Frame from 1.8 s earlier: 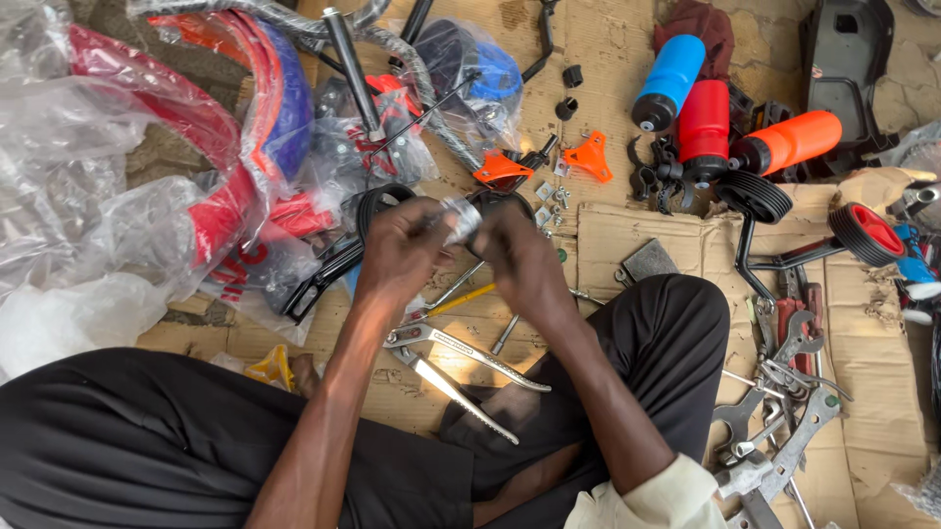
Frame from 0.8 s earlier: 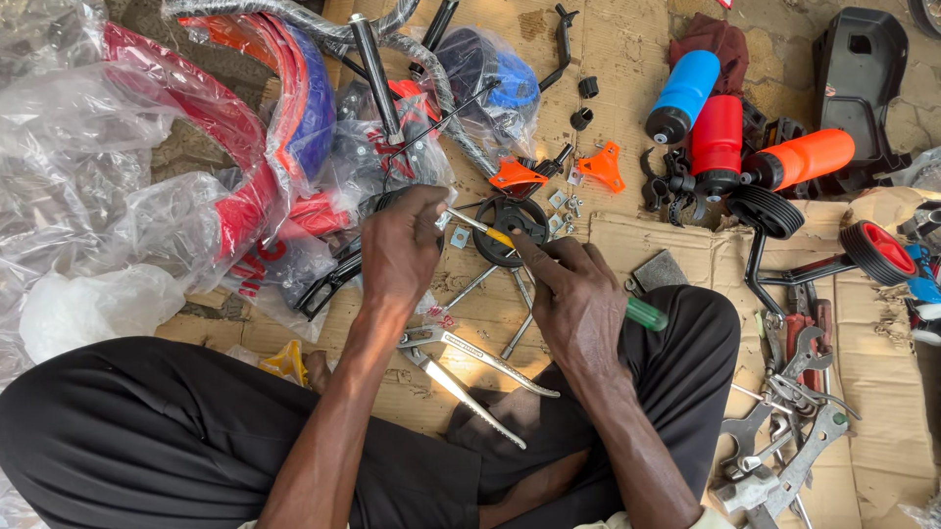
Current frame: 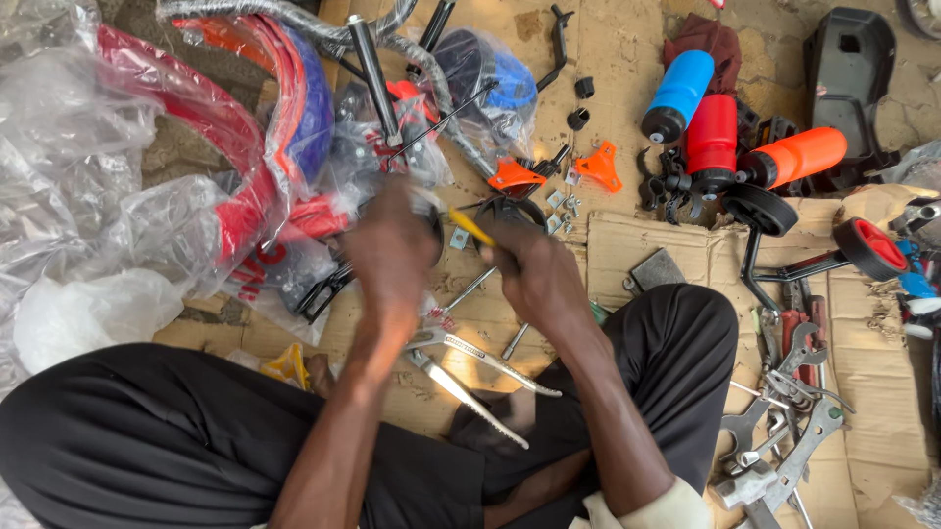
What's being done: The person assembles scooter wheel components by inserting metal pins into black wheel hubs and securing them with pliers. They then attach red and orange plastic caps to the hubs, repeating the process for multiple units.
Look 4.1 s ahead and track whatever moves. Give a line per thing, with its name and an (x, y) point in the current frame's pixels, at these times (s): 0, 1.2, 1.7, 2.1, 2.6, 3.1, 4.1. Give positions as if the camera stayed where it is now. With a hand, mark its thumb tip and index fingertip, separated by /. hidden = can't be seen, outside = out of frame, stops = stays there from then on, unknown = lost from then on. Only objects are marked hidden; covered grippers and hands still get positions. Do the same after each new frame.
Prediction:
black training wheel with metal bracket: (426, 232) (426, 232) (446, 235) (420, 236) (410, 245) stops
yellow screwdriver with green handle: (507, 253) (509, 321) stops
small clear plastic hardware packet: (426, 201) (488, 208) hidden hidden hidden hidden hidden
left hand: (405, 208)/(410, 175) (496, 231)/(494, 244) (408, 203)/(407, 193) (405, 181)/(402, 197) (413, 187)/(405, 207) stops
right hand: (496, 258)/(484, 232) (500, 210)/(501, 193) (468, 244)/(465, 244) (482, 254)/(461, 232) (471, 261)/(465, 253) (464, 268)/(460, 253) (456, 267)/(450, 262)

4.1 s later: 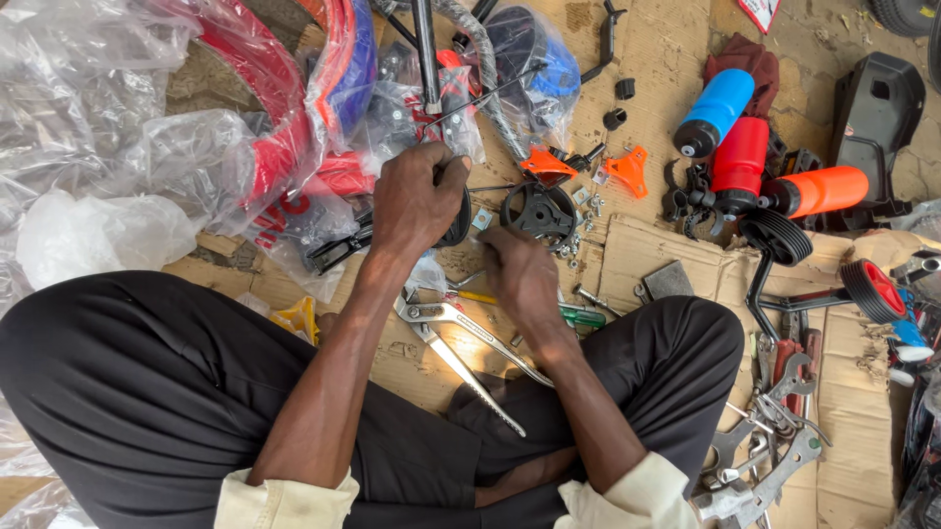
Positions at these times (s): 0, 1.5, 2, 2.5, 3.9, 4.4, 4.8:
black training wheel with metal bracket: (453, 216) (440, 203) (443, 206) (497, 180) (502, 188) (490, 193) (488, 195)
left hand: (467, 158)/(449, 180) (397, 178)/(360, 187) (449, 239)/(399, 175) (481, 225)/(476, 160) (499, 229)/(491, 197) (480, 142)/(485, 183) (493, 174)/(490, 174)
right hand: (484, 244)/(479, 238) (451, 300)/(449, 289) (489, 250)/(495, 256) (530, 233)/(536, 229) (525, 210)/(527, 195) (490, 235)/(537, 177) (488, 238)/(529, 170)

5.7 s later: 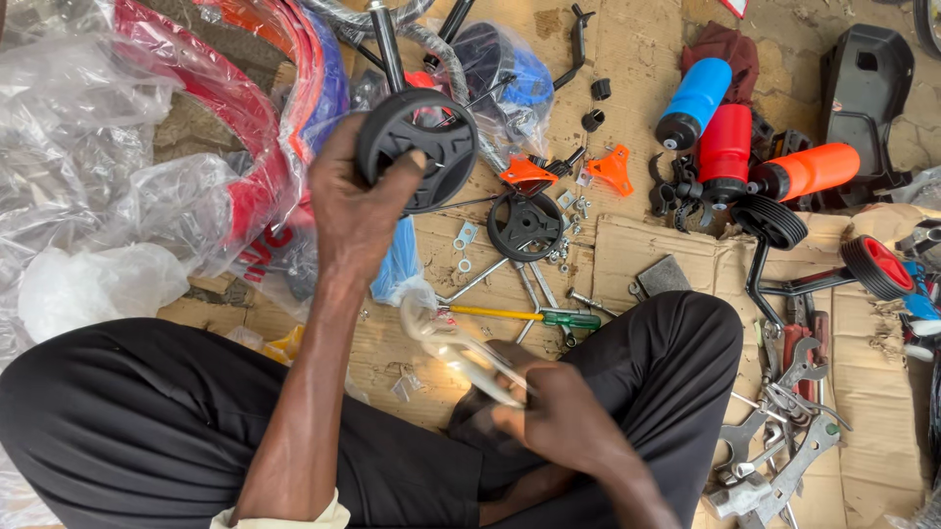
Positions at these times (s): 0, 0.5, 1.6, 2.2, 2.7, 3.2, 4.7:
black training wheel with metal bracket: (418, 150) (445, 164) (454, 174) (433, 148) (446, 168) (452, 167) (457, 151)
silver slip-joint pliers: (468, 357) (523, 287) (509, 284) (624, 253) (513, 270) (513, 272) (539, 269)
left hand: (416, 157)/(406, 122) (436, 175)/(437, 105) (442, 190)/(450, 126) (426, 163)/(401, 101) (440, 180)/(432, 119) (443, 184)/(438, 117) (453, 173)/(435, 118)
right hand: (497, 409)/(499, 364) (513, 313)/(505, 285) (500, 306)/(498, 321) (597, 282)/(585, 281) (507, 288)/(498, 267) (507, 284)/(492, 263) (517, 294)/(508, 288)

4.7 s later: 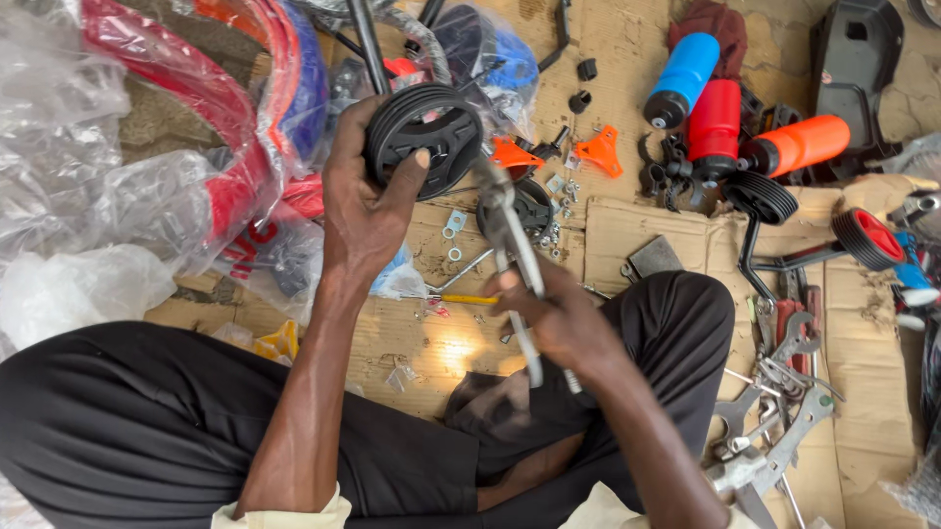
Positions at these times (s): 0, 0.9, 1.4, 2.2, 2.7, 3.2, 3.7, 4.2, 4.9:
black training wheel with metal bracket: (423, 141) (434, 159) (448, 161) (410, 211) (388, 213) (407, 229) (412, 231) (415, 234) (431, 203)
silver slip-joint pliers: (513, 257) (482, 272) (472, 285) (478, 308) (495, 330) (470, 328) (470, 326) (460, 336) (465, 323)
left hand: (421, 164)/(398, 108) (430, 174)/(420, 128) (450, 177)/(436, 138) (412, 173)/(431, 169) (367, 169)/(383, 158) (415, 174)/(428, 184) (421, 177)/(439, 189) (431, 177)/(442, 194) (400, 144)/(424, 121)
right hand: (496, 284)/(487, 277) (464, 279)/(459, 286) (475, 264)/(438, 273) (464, 347)/(448, 342) (488, 368)/(454, 354) (485, 348)/(443, 335) (487, 338)/(447, 330) (461, 355)/(434, 339) (500, 339)/(420, 321)

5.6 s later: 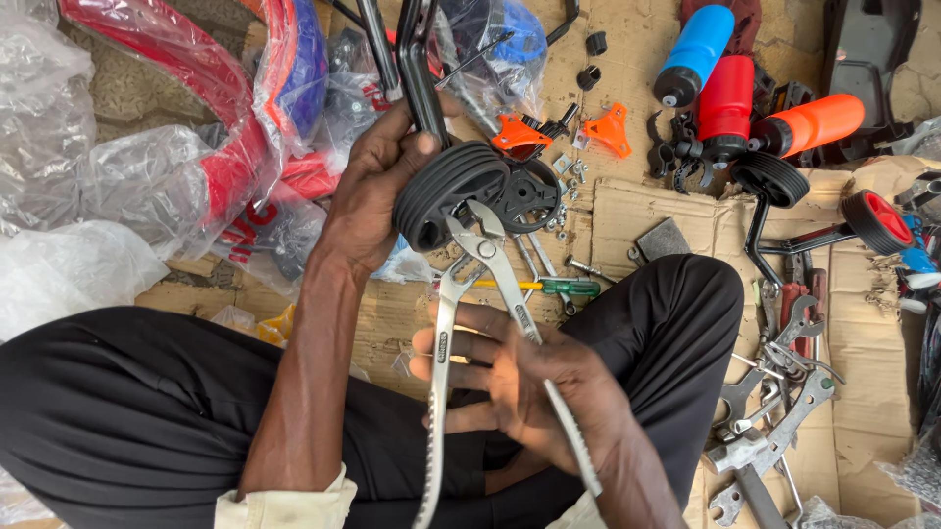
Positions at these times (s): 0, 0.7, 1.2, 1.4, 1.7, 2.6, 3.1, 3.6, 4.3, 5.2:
black training wheel with metal bracket: (450, 195) (444, 195) (395, 131) (405, 139) (405, 136) (412, 165) (414, 164) (410, 160) (430, 135) (446, 189)
silver slip-joint pliers: (482, 316) (479, 317) (471, 348) stops
orange three-pronged hub cap: (519, 134) (519, 134) (519, 134) (519, 134) (521, 135) (425, 158) (421, 157) (417, 152) (451, 169) (462, 221)
left hand: (442, 134)/(458, 104) (434, 133)/(453, 109) (313, 59)/(386, 68) (328, 66)/(401, 81) (329, 66)/(399, 84) (351, 80)/(423, 111) (342, 80)/(425, 121) (338, 83)/(425, 120) (436, 186)/(375, 40) (433, 253)/(446, 96)
right hand: (520, 329)/(439, 311) (483, 322)/(448, 317) (486, 351)/(480, 307) (535, 182)/(530, 134) (537, 147)/(525, 119) (458, 180)/(449, 147) (463, 187)/(440, 146) (460, 190)/(435, 143) (494, 182)/(506, 161) (507, 214)/(534, 201)

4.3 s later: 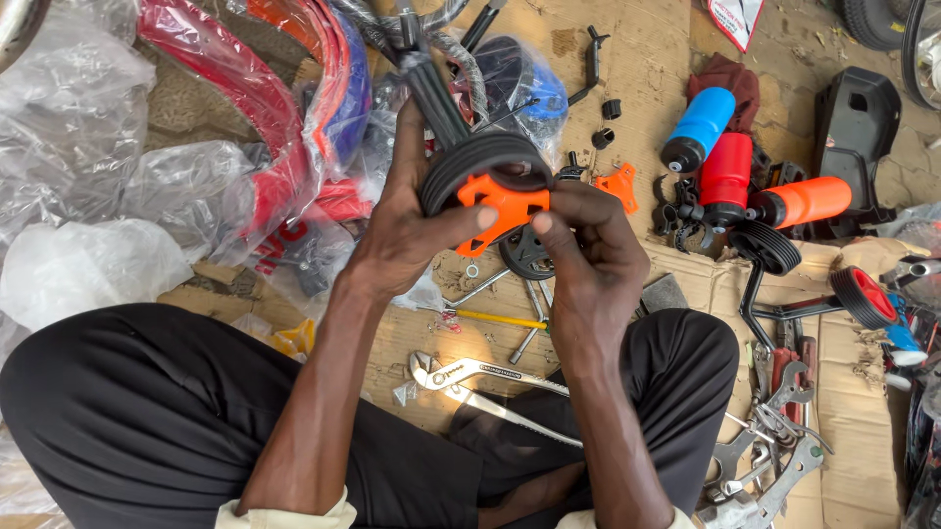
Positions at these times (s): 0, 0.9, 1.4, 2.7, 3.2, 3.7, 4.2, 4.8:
black training wheel with metal bracket: (485, 176) (498, 227) (507, 233) (521, 230) (519, 228) (527, 228) (513, 223) (521, 227)
orange three-pronged hub cap: (500, 209) (513, 249) (521, 255) (536, 249) (525, 274) (539, 242) (524, 241) (517, 248)
left hand: (492, 223)/(445, 89) (483, 284)/(511, 146) (494, 286)/(526, 158) (533, 278)/(535, 167) (551, 265)/(528, 202) (538, 251)/(510, 141) (526, 268)/(514, 125) (532, 261)/(517, 132)
right hand: (536, 223)/(549, 206) (549, 254)/(575, 244) (539, 267)/(564, 215) (537, 254)/(548, 219) (537, 252)/(544, 216) (568, 242)/(554, 219) (512, 259)/(546, 195) (530, 246)/(547, 203)

